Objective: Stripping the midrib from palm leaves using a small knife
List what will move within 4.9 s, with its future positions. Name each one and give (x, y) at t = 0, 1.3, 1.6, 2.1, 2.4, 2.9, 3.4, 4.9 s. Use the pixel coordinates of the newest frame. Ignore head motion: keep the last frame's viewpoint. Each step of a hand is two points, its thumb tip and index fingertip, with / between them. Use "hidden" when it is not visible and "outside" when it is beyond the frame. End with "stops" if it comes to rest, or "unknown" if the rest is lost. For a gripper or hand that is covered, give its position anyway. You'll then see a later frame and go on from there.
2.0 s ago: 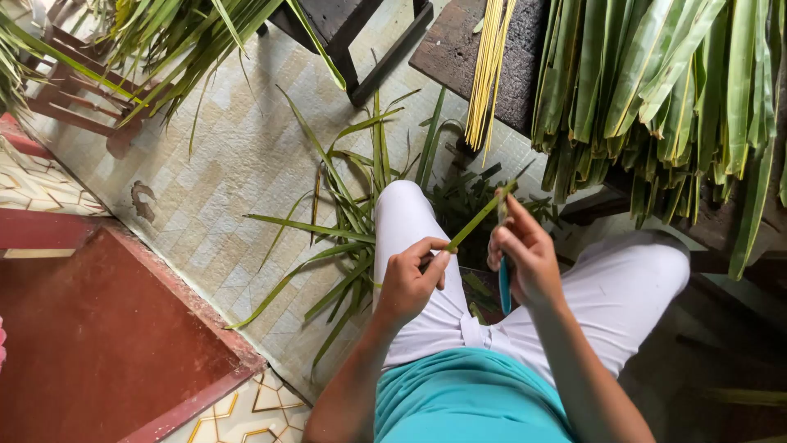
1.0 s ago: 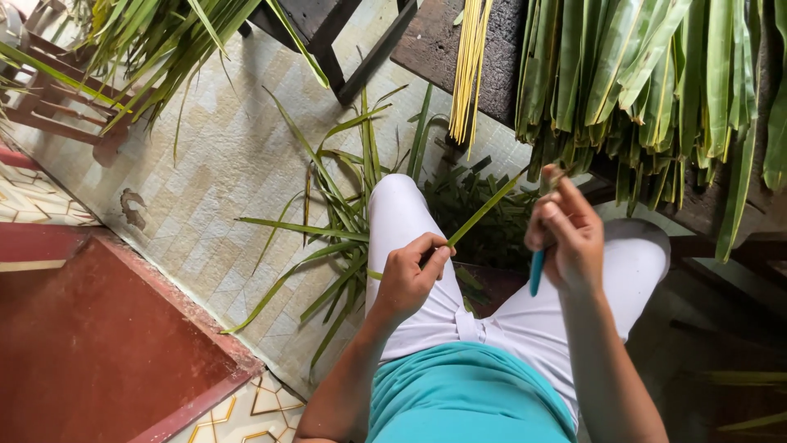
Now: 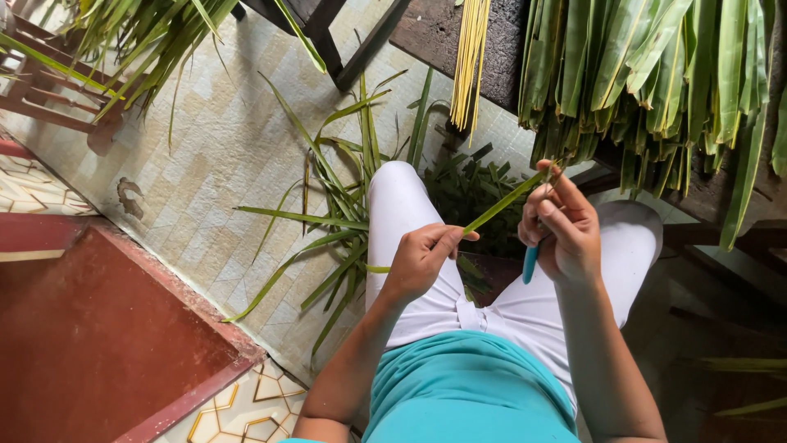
small knife with teal handle: (537, 231) (481, 270) (480, 271) (484, 271) (486, 266) (512, 238) (499, 266) (485, 273)
narrow green palm leaf: (472, 226) (479, 226) (478, 228) (479, 228) (482, 226) (467, 243) (465, 218) (470, 218)
left hand: (457, 232)/(473, 237) (469, 219)/(474, 236) (467, 227)/(472, 240) (469, 228)/(472, 246) (472, 236)/(473, 255) (457, 251)/(458, 271) (457, 217)/(464, 236) (469, 221)/(475, 224)
right hand: (543, 202)/(546, 162) (473, 257)/(472, 220) (474, 257)/(471, 224) (478, 254)/(475, 220) (487, 243)/(482, 212) (521, 206)/(520, 172) (495, 237)/(496, 194) (480, 247)/(476, 206)

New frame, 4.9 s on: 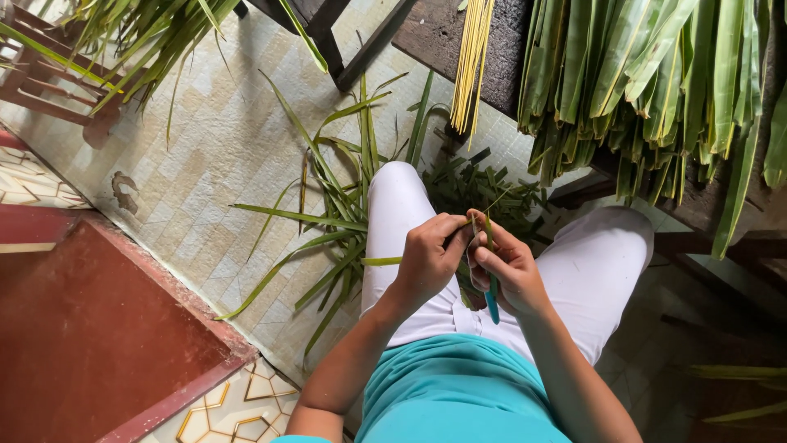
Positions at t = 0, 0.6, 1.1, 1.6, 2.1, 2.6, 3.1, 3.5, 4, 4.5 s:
small knife with teal handle: (484, 277) (509, 249) (513, 258) (504, 258) (492, 274) (550, 239) (497, 267) (532, 246) (493, 268) (482, 274)
left hand: (470, 225)/(476, 228) (463, 241)/(466, 233) (455, 232)/(458, 222) (461, 236)/(465, 226) (456, 230)/(461, 220) (453, 237)/(460, 229) (465, 240)/(471, 224) (445, 231)/(463, 236) (462, 226)/(466, 234) (466, 221)/(478, 238)
right hand: (480, 250)/(477, 210) (508, 220)/(509, 183) (509, 229)/(515, 185) (501, 227)/(505, 189) (484, 250)/(490, 205) (564, 201)/(576, 162) (496, 238)/(491, 202) (537, 216)/(532, 174) (490, 240)/(484, 201) (474, 256)/(469, 213)

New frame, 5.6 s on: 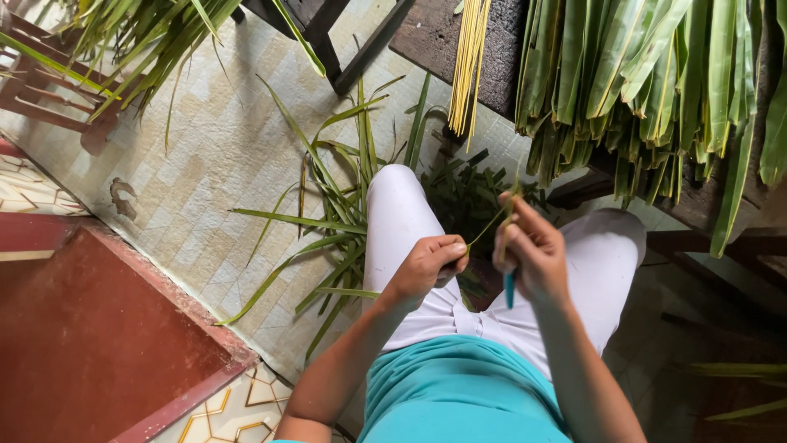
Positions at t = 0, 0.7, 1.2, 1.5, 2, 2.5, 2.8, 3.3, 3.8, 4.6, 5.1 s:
small knife with teal handle: (509, 256) (492, 275) (554, 233) (489, 280) (489, 280) (508, 271) (496, 276) (554, 241) (497, 281) (491, 281) (489, 276)
narrow green palm leaf: (472, 242) (477, 224) (464, 239) (467, 232) (471, 231) (463, 224) (470, 229) (451, 231) (464, 240) (451, 234) (459, 242)
left hand: (461, 243)/(460, 268) (468, 229)/(474, 244) (444, 245)/(445, 263) (454, 233)/(455, 251) (461, 242)/(467, 250) (448, 240)/(461, 237) (452, 245)/(463, 237) (436, 248)/(445, 257) (453, 246)/(449, 277) (435, 245)/(441, 261) (442, 247)/(432, 269)
right hand: (509, 228)/(510, 194) (486, 257)/(485, 218) (564, 194)/(574, 151) (481, 264)/(479, 215) (484, 256)/(479, 220) (497, 247)/(498, 202) (488, 246)/(486, 208) (558, 204)/(567, 163) (488, 253)/(481, 216) (479, 265)/(477, 215) (480, 253)/(472, 219)

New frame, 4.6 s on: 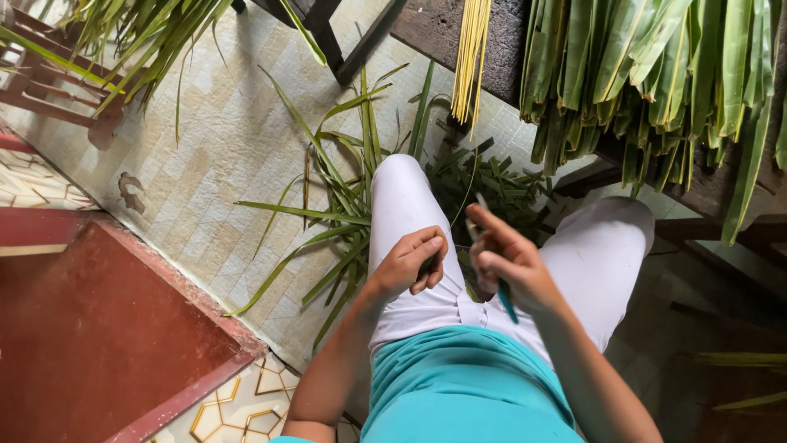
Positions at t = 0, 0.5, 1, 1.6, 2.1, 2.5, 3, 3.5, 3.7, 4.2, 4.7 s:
small knife with teal handle: (493, 273) (491, 268) (560, 227) (506, 259) (500, 276) (491, 281) (481, 283) (501, 263) (522, 245) (482, 277) (475, 272)
narrow green palm leaf: (453, 226) (460, 234) (451, 222) (461, 244) (455, 231) (460, 236) (459, 237) (463, 243) (460, 247) (452, 231) (458, 231)
left hand: (437, 238)/(442, 254) (443, 240)/(434, 262) (431, 245)/(429, 266) (447, 255)/(442, 280) (443, 247)/(446, 267) (444, 251)/(449, 264) (445, 246)/(454, 265) (441, 258)/(439, 282) (432, 264)/(431, 287) (435, 240)/(440, 254) (444, 233)/(446, 248)
right hand: (481, 258)/(479, 207) (482, 245)/(474, 211) (562, 185)/(571, 137) (503, 228)/(499, 193) (487, 256)/(484, 211) (485, 248)/(478, 214) (471, 262)/(464, 225) (496, 238)/(490, 204) (522, 210)/(520, 176) (468, 268)/(465, 217) (466, 257)/(461, 223)

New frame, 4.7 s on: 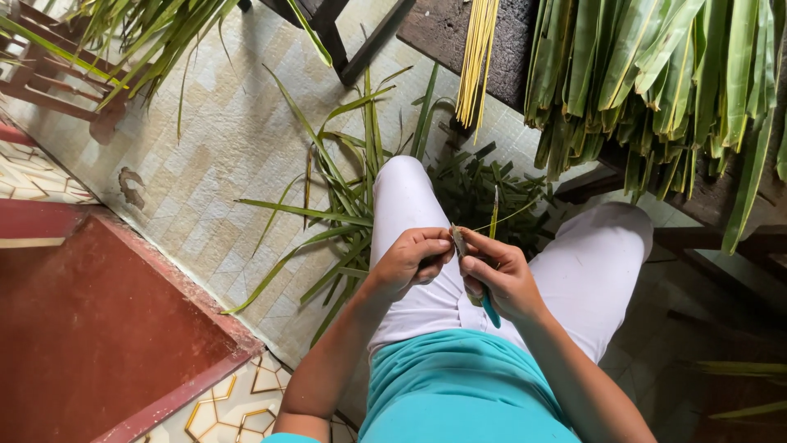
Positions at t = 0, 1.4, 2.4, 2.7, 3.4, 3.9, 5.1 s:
small knife with teal handle: (476, 277) (506, 264) (543, 253) (492, 277) (540, 254) (481, 285) (494, 274)
narrow green palm leaf: (460, 235) (458, 244) (466, 239) (469, 230) (462, 236) (470, 221) (479, 222)
left hand: (446, 237)/(447, 252) (439, 258)/(439, 275) (446, 252)/(456, 257) (458, 241)/(464, 254) (451, 252)/(456, 256) (452, 230)/(464, 213) (466, 227)/(469, 224)
right hand: (467, 262)/(463, 227) (505, 238)/(501, 201) (547, 214)/(543, 176) (485, 253)/(484, 216) (540, 210)/(540, 167) (469, 259)/(468, 211) (488, 235)/(488, 202)

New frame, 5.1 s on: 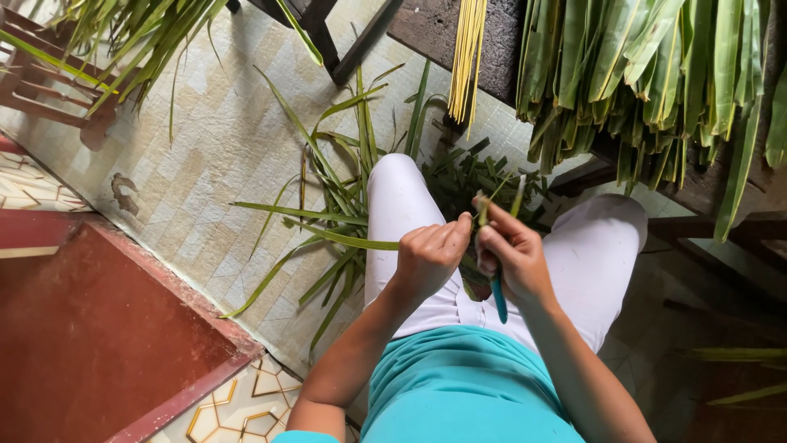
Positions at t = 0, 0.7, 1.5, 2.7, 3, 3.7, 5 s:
small knife with teal handle: (492, 268) (496, 268) (504, 268) (495, 271) (519, 249) (487, 268) (496, 264)
left hand: (463, 222)/(466, 219) (460, 218)/(464, 210) (467, 230)/(470, 230) (467, 229)/(473, 225) (457, 240)/(465, 239) (456, 225)/(463, 219) (458, 224)/(463, 235)
right hand: (485, 230)/(484, 197) (488, 231)/(487, 196) (499, 231)/(495, 193) (483, 242)/(477, 207) (512, 209)/(508, 175) (475, 236)/(469, 201) (484, 243)/(477, 202)

